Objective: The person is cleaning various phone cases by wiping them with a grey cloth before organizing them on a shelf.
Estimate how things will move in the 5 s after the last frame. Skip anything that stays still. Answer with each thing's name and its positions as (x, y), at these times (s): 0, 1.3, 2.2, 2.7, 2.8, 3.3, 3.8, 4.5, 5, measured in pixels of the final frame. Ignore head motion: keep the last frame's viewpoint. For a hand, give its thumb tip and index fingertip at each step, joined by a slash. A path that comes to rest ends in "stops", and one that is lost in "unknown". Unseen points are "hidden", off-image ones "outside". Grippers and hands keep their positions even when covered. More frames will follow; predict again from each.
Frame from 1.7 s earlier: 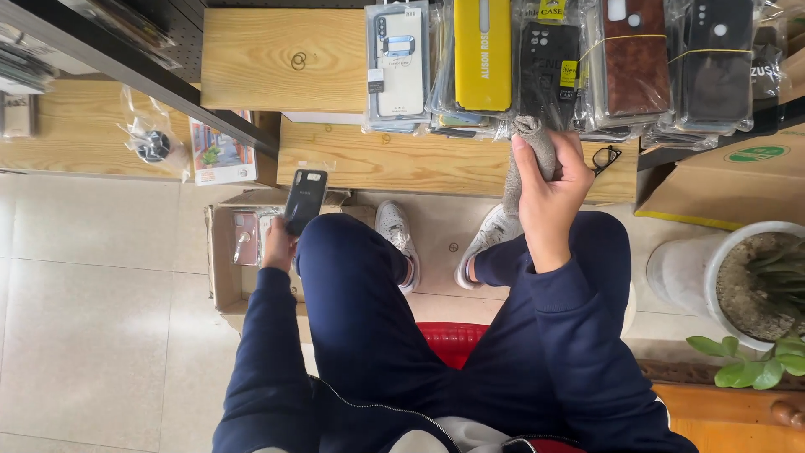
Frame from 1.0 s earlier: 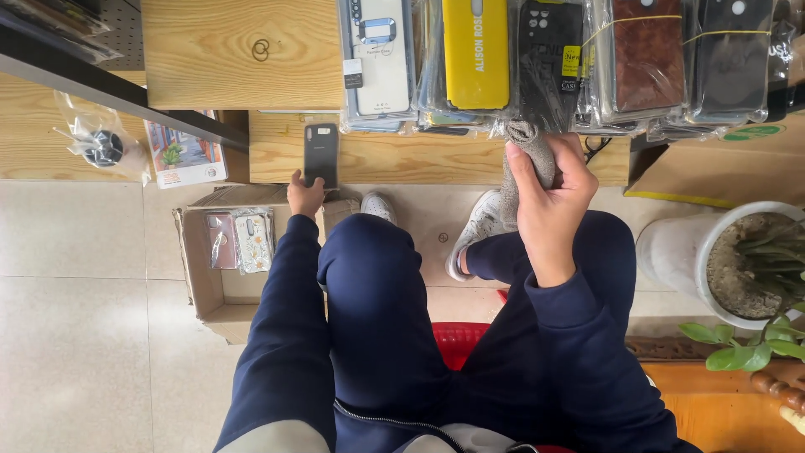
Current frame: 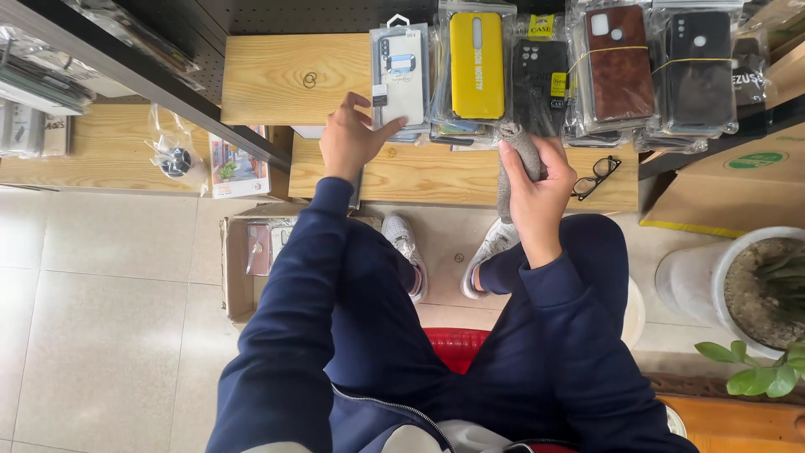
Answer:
rolled grey cloth: (519, 157) (526, 171) (512, 177) (512, 178) (482, 200) (499, 188) (527, 175) (512, 181) (545, 163)
boxed clear phone case with blue trim: (401, 78) (486, 161) (488, 165) (494, 177) (489, 168) (488, 173) (495, 184) (488, 165) (493, 179)
left hand: (405, 124)/(368, 111) (451, 213)/(465, 167) (453, 210)/(466, 165) (462, 217)/(485, 175) (458, 211)/(479, 173) (463, 215)/(480, 200) (473, 223)/(492, 188) (452, 174)/(464, 164) (482, 192)/(491, 195)
right hand: (503, 143)/(512, 139) (515, 163)/(515, 154) (495, 174)/(497, 161) (496, 170)/(498, 158) (466, 193)/(460, 185) (484, 185)/(479, 171) (510, 168)/(512, 158) (496, 175)/(492, 165) (530, 155)/(535, 144)

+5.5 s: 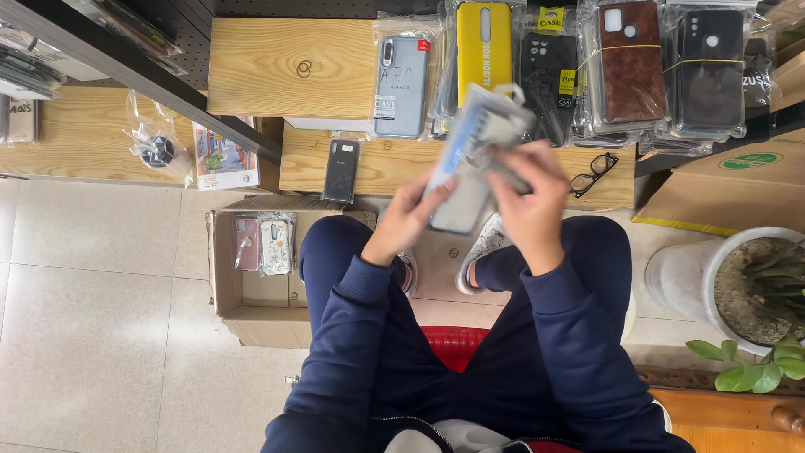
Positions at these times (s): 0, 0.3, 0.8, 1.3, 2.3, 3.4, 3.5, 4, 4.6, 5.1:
rolled grey cloth: (504, 172) (519, 168) (528, 164) (498, 188) (556, 158) (487, 186) (484, 185) (492, 179) (481, 192) (516, 169)
boxed clear phone case with blue trim: (475, 161) (474, 156) (472, 161) (436, 139) (479, 173) (435, 130) (420, 120) (398, 130) (392, 134) (415, 135)
left hand: (452, 186)/(459, 184) (448, 176)/(453, 186) (453, 169)/(449, 148) (410, 158)/(417, 145) (448, 180)/(454, 161) (423, 159)/(423, 134) (413, 156)/(408, 130) (425, 163)/(416, 141) (408, 153)/(402, 127) (437, 176)/(432, 144)
right hand: (490, 167)/(489, 156) (500, 161)/(501, 151) (510, 154)/(520, 146) (470, 187)/(477, 178) (547, 136)/(550, 144) (469, 180)/(470, 171) (465, 180)/(464, 173) (479, 169)/(473, 162) (461, 188)/(461, 180) (500, 158)/(503, 149)

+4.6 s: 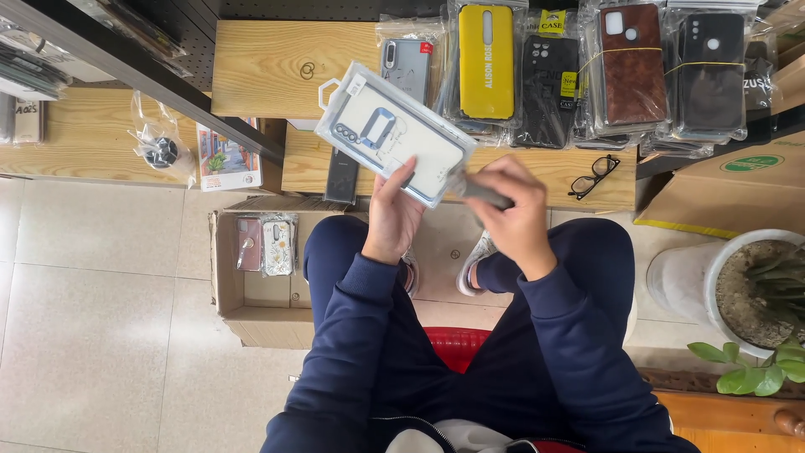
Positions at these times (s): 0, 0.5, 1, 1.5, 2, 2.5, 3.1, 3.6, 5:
rolled grey cloth: (483, 193) (518, 170) (523, 173) (536, 163) (540, 163) (502, 176) (489, 183) (499, 181) (491, 183)
boxed clear phone case with blue trim: (395, 135) (418, 136) (482, 177) (482, 181) (485, 180) (468, 173) (455, 170) (463, 185) (448, 163)
left hand: (411, 154)/(405, 129) (439, 176)/(435, 145) (478, 222)/(492, 204) (470, 218)/(483, 199) (467, 222)/(472, 213) (460, 214)/(467, 211) (441, 170)/(442, 165) (464, 186)/(472, 175) (451, 181)/(440, 176)
right hand: (463, 189)/(463, 181) (502, 159)/(505, 150) (511, 153)/(515, 147) (524, 149)/(526, 140) (525, 147)/(530, 141) (482, 167)/(489, 159) (469, 174)/(470, 166) (477, 169)/(480, 160) (474, 173)/(474, 165)

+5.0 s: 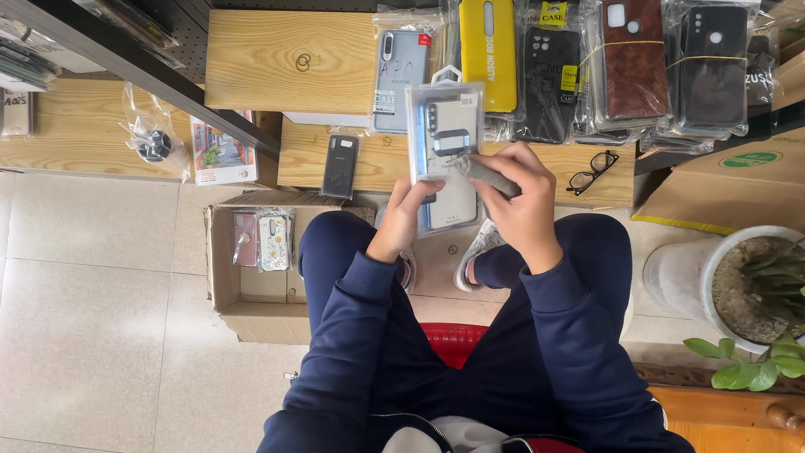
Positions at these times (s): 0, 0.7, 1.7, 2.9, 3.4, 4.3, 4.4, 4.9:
rolled grey cloth: (489, 177) (523, 156) (490, 177) (497, 176) (472, 192) (527, 163) (537, 156) (522, 169)
boxed clear phone case with blue trim: (445, 157) (471, 177) (427, 150) (431, 148) (386, 129) (454, 167) (476, 197) (456, 169)
left hand: (449, 175)/(436, 170) (457, 198)/(463, 199) (421, 171)/(418, 169) (411, 173)/(417, 170) (389, 144)/(388, 127) (458, 190)/(463, 183) (455, 206)/(483, 184) (430, 191)/(443, 174)
right hand: (471, 168)/(471, 160) (506, 149)/(511, 140) (466, 170)/(470, 163) (471, 169)/(480, 170) (446, 194)/(454, 184) (514, 146)/(520, 147) (523, 145)/(529, 151) (503, 161)/(505, 155)

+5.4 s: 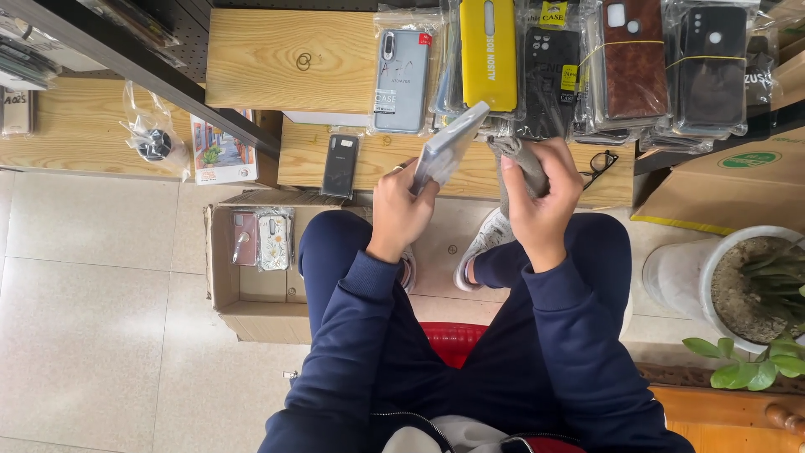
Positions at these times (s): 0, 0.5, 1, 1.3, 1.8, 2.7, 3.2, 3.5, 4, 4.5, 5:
rolled grey cloth: (522, 165) (501, 174) (513, 167) (498, 177) (495, 174) (482, 185) (470, 193) (500, 178) (507, 169) (472, 194) (447, 209)
boxed clear phone case with blue trim: (449, 146) (464, 160) (445, 174) (454, 181) (447, 187) (446, 187) (443, 185) (455, 192) (455, 199) (446, 187) (421, 169)
left hand: (428, 185)/(432, 179) (433, 189)/(463, 147) (445, 174)/(431, 135) (444, 156)/(419, 115) (436, 165)/(462, 138) (441, 161)/(460, 157) (439, 153)/(461, 152) (460, 166)/(476, 161) (468, 168)/(481, 157) (430, 170)/(455, 165) (383, 150)/(441, 147)
right hand: (511, 155)/(510, 151) (486, 166)/(484, 157) (502, 154)/(506, 151) (481, 160)/(482, 169) (479, 164)/(479, 154) (465, 179)/(461, 166) (454, 186)/(449, 176) (480, 168)/(479, 159) (488, 162)/(490, 153) (456, 190)/(451, 172) (437, 207)/(425, 196)

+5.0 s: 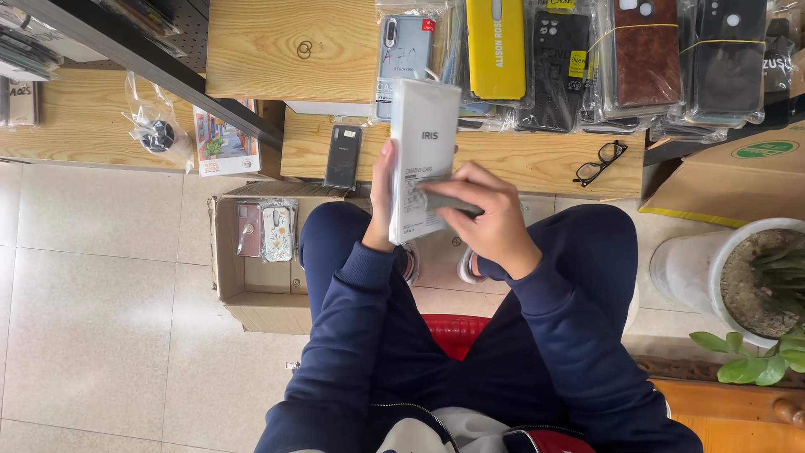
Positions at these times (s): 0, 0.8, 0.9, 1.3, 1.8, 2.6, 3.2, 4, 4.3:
rolled grey cloth: (448, 201) (485, 171) (506, 161) (453, 197) (461, 192) (477, 178) (473, 186) (500, 167) (462, 194)
boxed clear phone case with blue trim: (423, 160) (445, 170) (453, 178) (422, 158) (413, 156) (418, 157) (409, 160) (432, 166) (441, 163)
left hand: (383, 141)/(443, 137) (407, 146)/(445, 147) (431, 158)/(464, 161) (379, 126)/(438, 131) (363, 132)/(423, 124) (370, 134)/(415, 126) (359, 137)/(388, 132) (388, 140)/(426, 136) (399, 143)/(439, 144)
right hand: (438, 199)/(426, 187) (477, 168)/(470, 155) (491, 152)/(490, 140) (438, 192)/(428, 182) (445, 188)/(437, 180) (457, 176)/(458, 168) (449, 185)/(452, 175) (482, 153)/(487, 151) (443, 193)/(438, 180)

